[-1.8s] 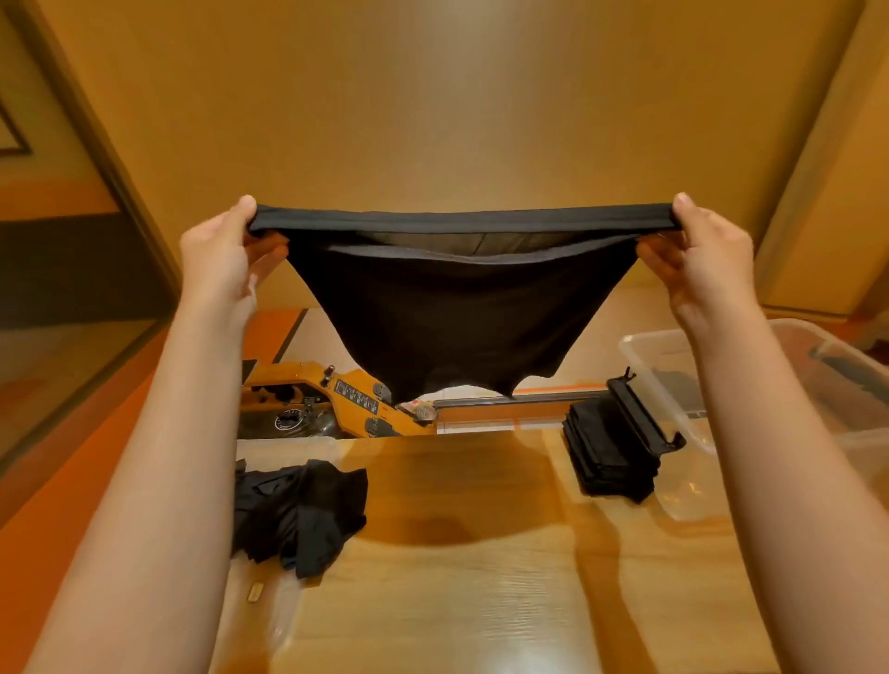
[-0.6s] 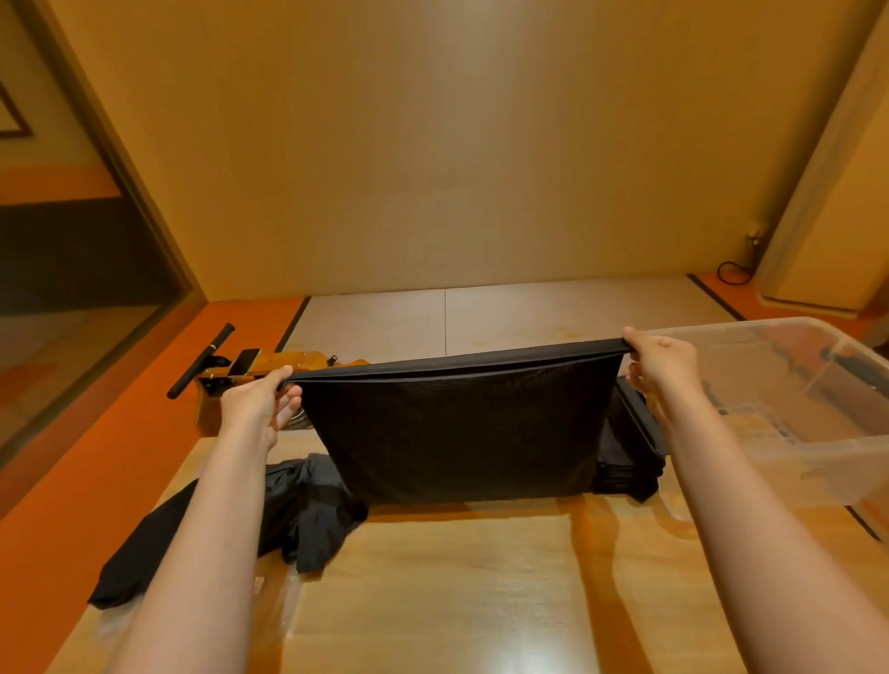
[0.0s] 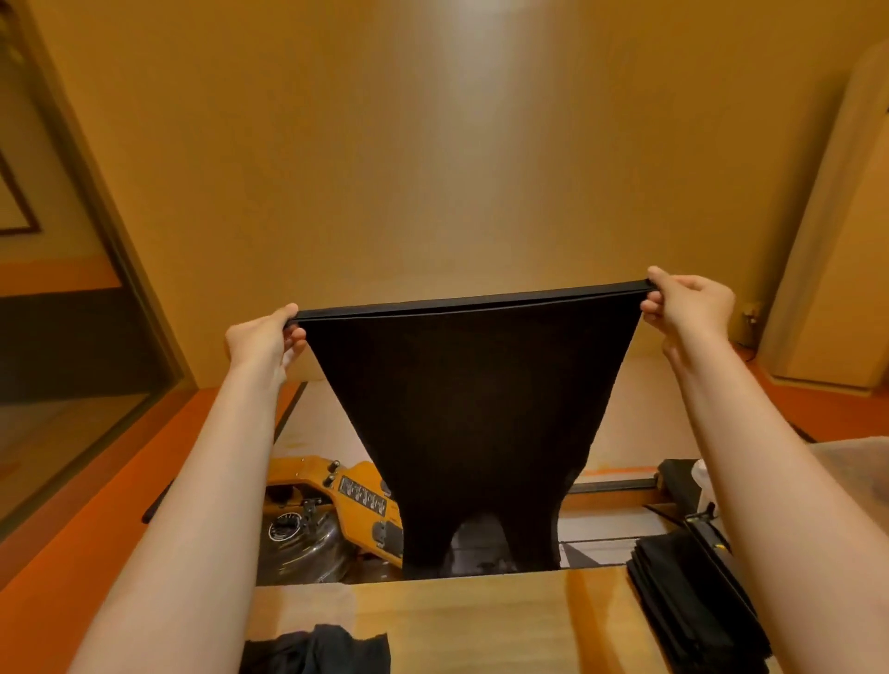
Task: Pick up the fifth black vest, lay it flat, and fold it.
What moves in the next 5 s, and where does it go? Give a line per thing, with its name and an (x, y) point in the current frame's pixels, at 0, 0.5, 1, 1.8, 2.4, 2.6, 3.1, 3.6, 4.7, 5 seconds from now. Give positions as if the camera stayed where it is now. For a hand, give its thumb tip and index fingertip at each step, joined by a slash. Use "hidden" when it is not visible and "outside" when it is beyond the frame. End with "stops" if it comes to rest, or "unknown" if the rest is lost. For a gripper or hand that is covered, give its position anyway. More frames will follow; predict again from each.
black vest: (475, 417) (508, 525) outside outside outside outside outside outside outside outside
left hand: (295, 306)/(293, 316) (285, 509)/(285, 518) outside outside outside outside outside (360, 673)/outside outside outside
right hand: (653, 268)/(658, 280) (717, 441)/(725, 458) outside outside outside outside outside (722, 656)/(723, 673) outside outside

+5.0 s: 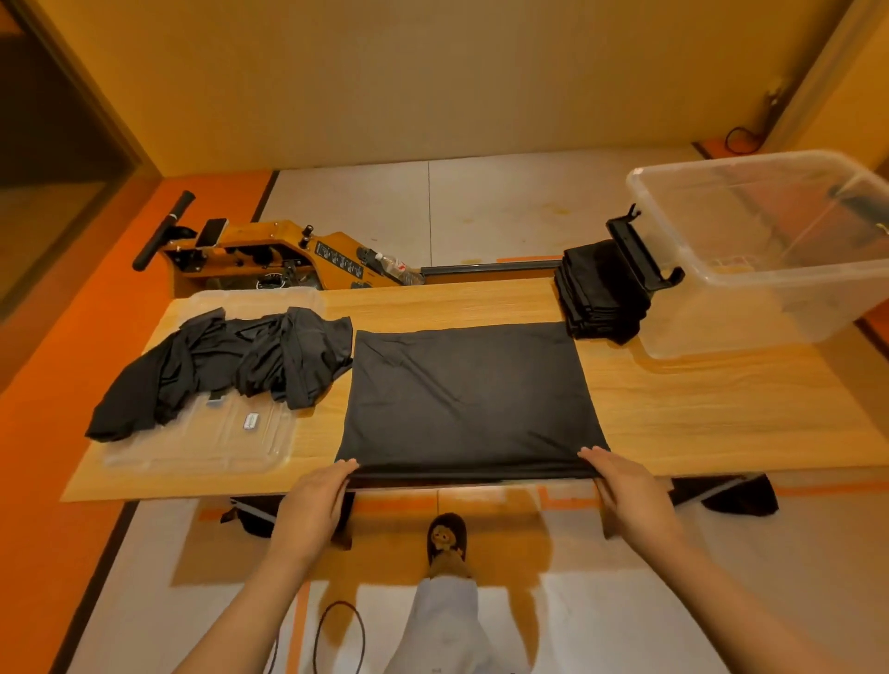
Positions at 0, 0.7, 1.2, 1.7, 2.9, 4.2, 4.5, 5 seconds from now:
black vest: (469, 403) (365, 267) (392, 234) (481, 357) (468, 392) (450, 367) (446, 369) (454, 374)
left hand: (342, 479)/(355, 454) (108, 109)/(119, 107) (322, 23)/(318, 15) (475, 330)/(457, 296) (356, 525)/(403, 458) (372, 326)/(359, 308) (414, 376)/(401, 361) (437, 363)/(429, 329)
right hand: (595, 478)/(580, 443) (508, 212)/(491, 245) (524, 247)/(497, 255) (565, 386)/(574, 360) (595, 514)/(547, 454) (537, 352)/(554, 336) (488, 368)/(495, 355) (504, 392)/(518, 384)

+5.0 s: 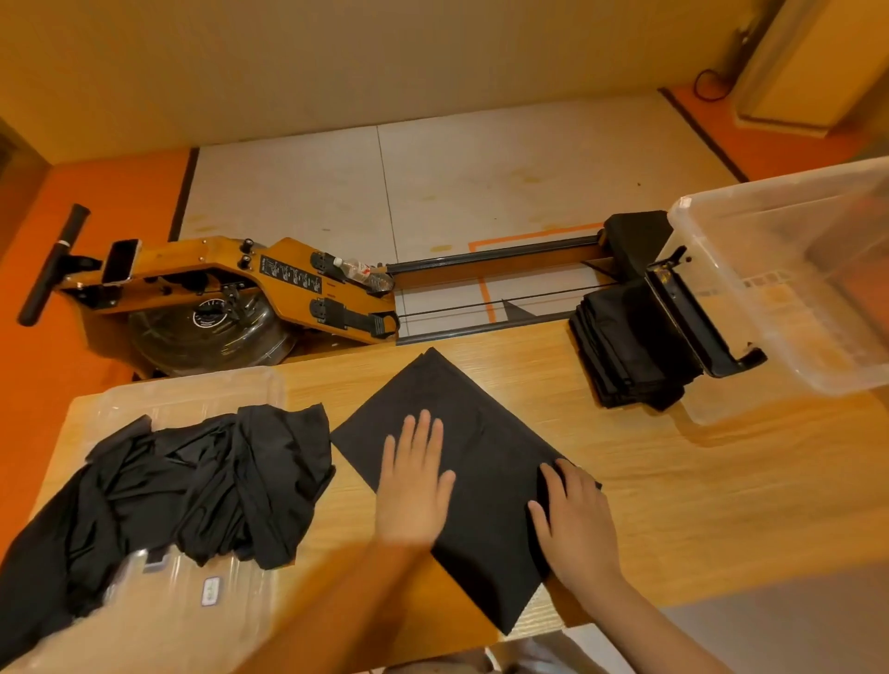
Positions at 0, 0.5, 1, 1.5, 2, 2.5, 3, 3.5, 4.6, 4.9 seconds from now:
black vest: (469, 479) (488, 475) (477, 466) (475, 478) (482, 481) (482, 493) stops
left hand: (446, 467)/(430, 420) (434, 458)/(445, 405) (413, 524)/(423, 462) (390, 532)/(364, 534) (363, 541)/(367, 565) (383, 567)/(388, 597) (366, 538)/(371, 534) (372, 564)/(376, 562) (394, 586)/(404, 587) (382, 616)/(388, 606)
right hand: (536, 503)/(548, 480) (510, 586)/(510, 572) (529, 520)/(530, 486) (587, 466)/(598, 469) (593, 458)/(602, 466) (602, 483)/(604, 478) (606, 439)/(604, 430) (605, 444)/(604, 437) (607, 500)/(607, 486) (616, 492)/(614, 482)

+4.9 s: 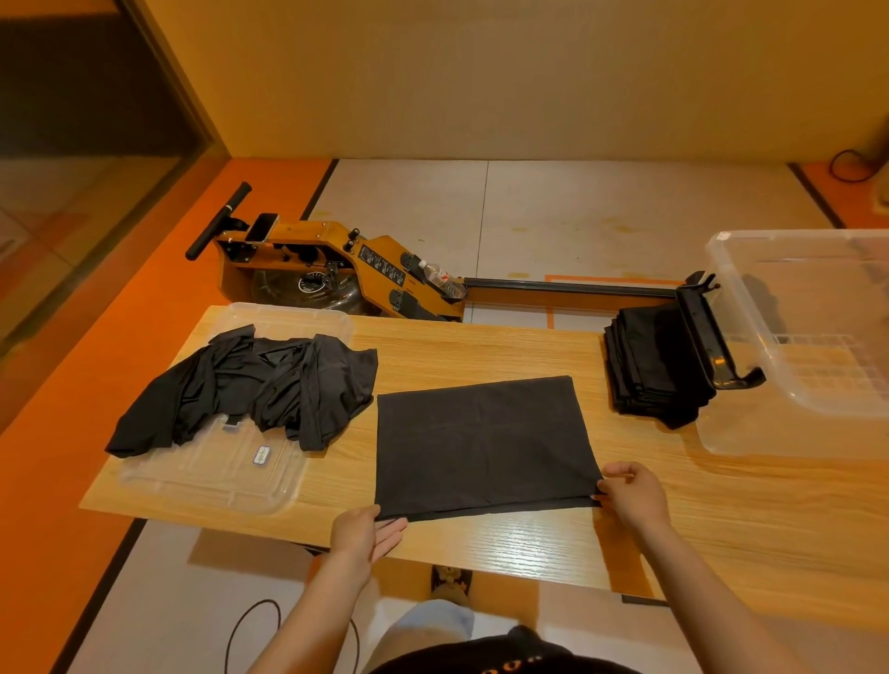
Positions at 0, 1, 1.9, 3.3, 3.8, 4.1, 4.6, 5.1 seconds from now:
black vest: (485, 447) (477, 476) (480, 460) (480, 453) (478, 448) (478, 447) (480, 450) (477, 443)
left hand: (377, 514)/(383, 510) (470, 514)/(442, 483) (438, 584)/(455, 514) (426, 405)/(427, 409) (416, 400)/(414, 405) (422, 396)/(408, 388) (485, 459)/(470, 420) (470, 409)/(466, 373)
right hand: (605, 482)/(605, 473) (508, 488)/(506, 462) (489, 578)/(495, 505) (527, 411)/(528, 414) (528, 395)/(534, 397) (540, 386)/(544, 376) (499, 429)/(504, 408) (508, 489)/(534, 463)

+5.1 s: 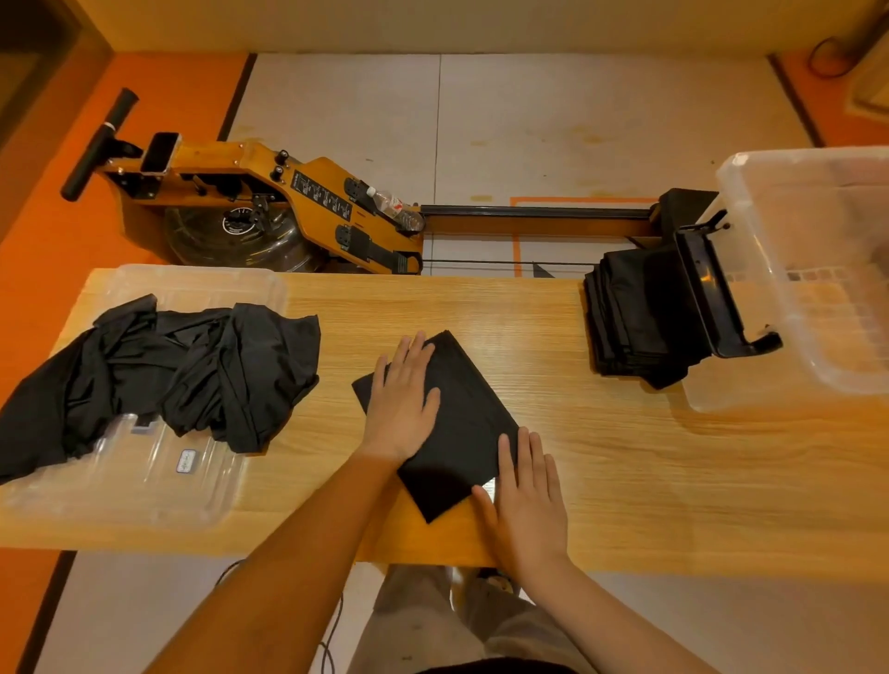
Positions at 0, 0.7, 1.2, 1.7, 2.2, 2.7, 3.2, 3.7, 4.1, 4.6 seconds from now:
black vest: (444, 424) (452, 429) (464, 483) (466, 500) (458, 481) (446, 473) (449, 472) (450, 467) (456, 469) (462, 479)
left hand: (434, 386)/(427, 342) (451, 507)/(438, 453) (415, 572)/(451, 515) (430, 560)/(448, 540) (397, 468)/(407, 480) (393, 445)/(380, 444) (395, 440)/(366, 432) (436, 463)/(421, 437) (431, 470)/(427, 436) (437, 461)/(440, 445)
right hand: (482, 474)/(510, 439) (456, 509)/(450, 454) (507, 582)/(467, 530) (515, 549)/(507, 525) (486, 443)/(491, 456) (484, 425)/(502, 422) (495, 424)/(521, 426) (450, 471)/(450, 435) (465, 469)/(466, 436) (478, 463)/(479, 434)

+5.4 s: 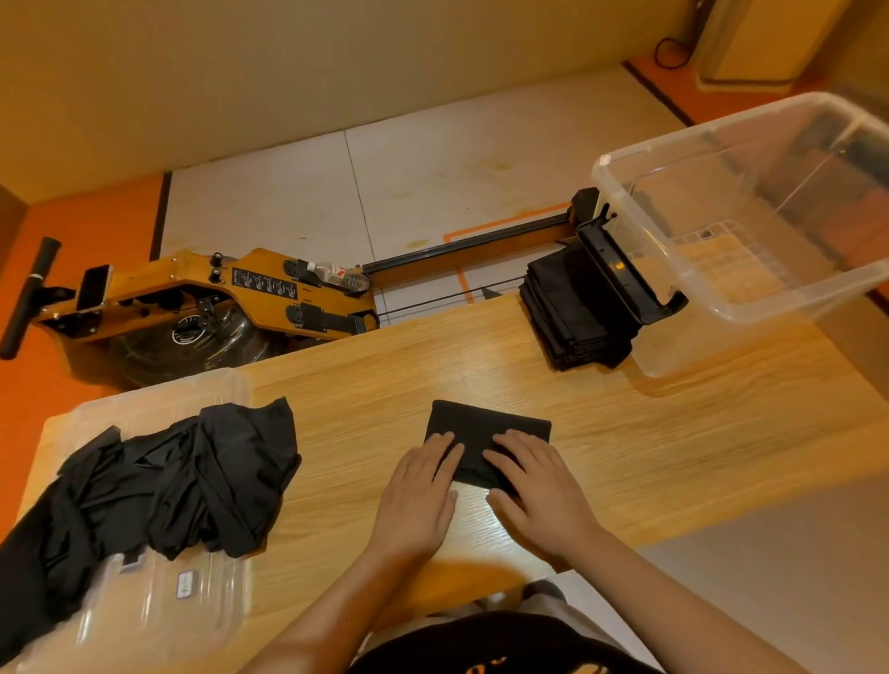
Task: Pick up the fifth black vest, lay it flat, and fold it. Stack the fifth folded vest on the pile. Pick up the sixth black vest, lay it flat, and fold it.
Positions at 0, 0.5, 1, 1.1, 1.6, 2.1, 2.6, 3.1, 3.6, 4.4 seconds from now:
black vest: (485, 445) (483, 386) (502, 335) (505, 336) (513, 334) (514, 345) stops
black vest: (215, 475) (215, 475) (215, 475) (215, 475) (215, 475) (215, 475) (215, 475) (215, 475) (224, 476) (319, 374)
left hand: (455, 491)/(458, 448) (478, 392)/(477, 366) (495, 339)/(510, 307) (495, 342)/(514, 310) (485, 325)/(472, 293) (442, 417)/(418, 377) (260, 504)/(231, 464) (204, 513)/(192, 477) (241, 445)/(254, 434) (130, 235)/(150, 255)
right hand: (491, 489)/(489, 456) (477, 429)/(485, 395) (495, 387)/(503, 350) (494, 390)/(505, 353) (491, 420)/(494, 383) (483, 455)/(468, 418) (320, 487)/(309, 436) (206, 504)/(244, 471) (244, 430)/(228, 454) (432, 299)/(447, 303)

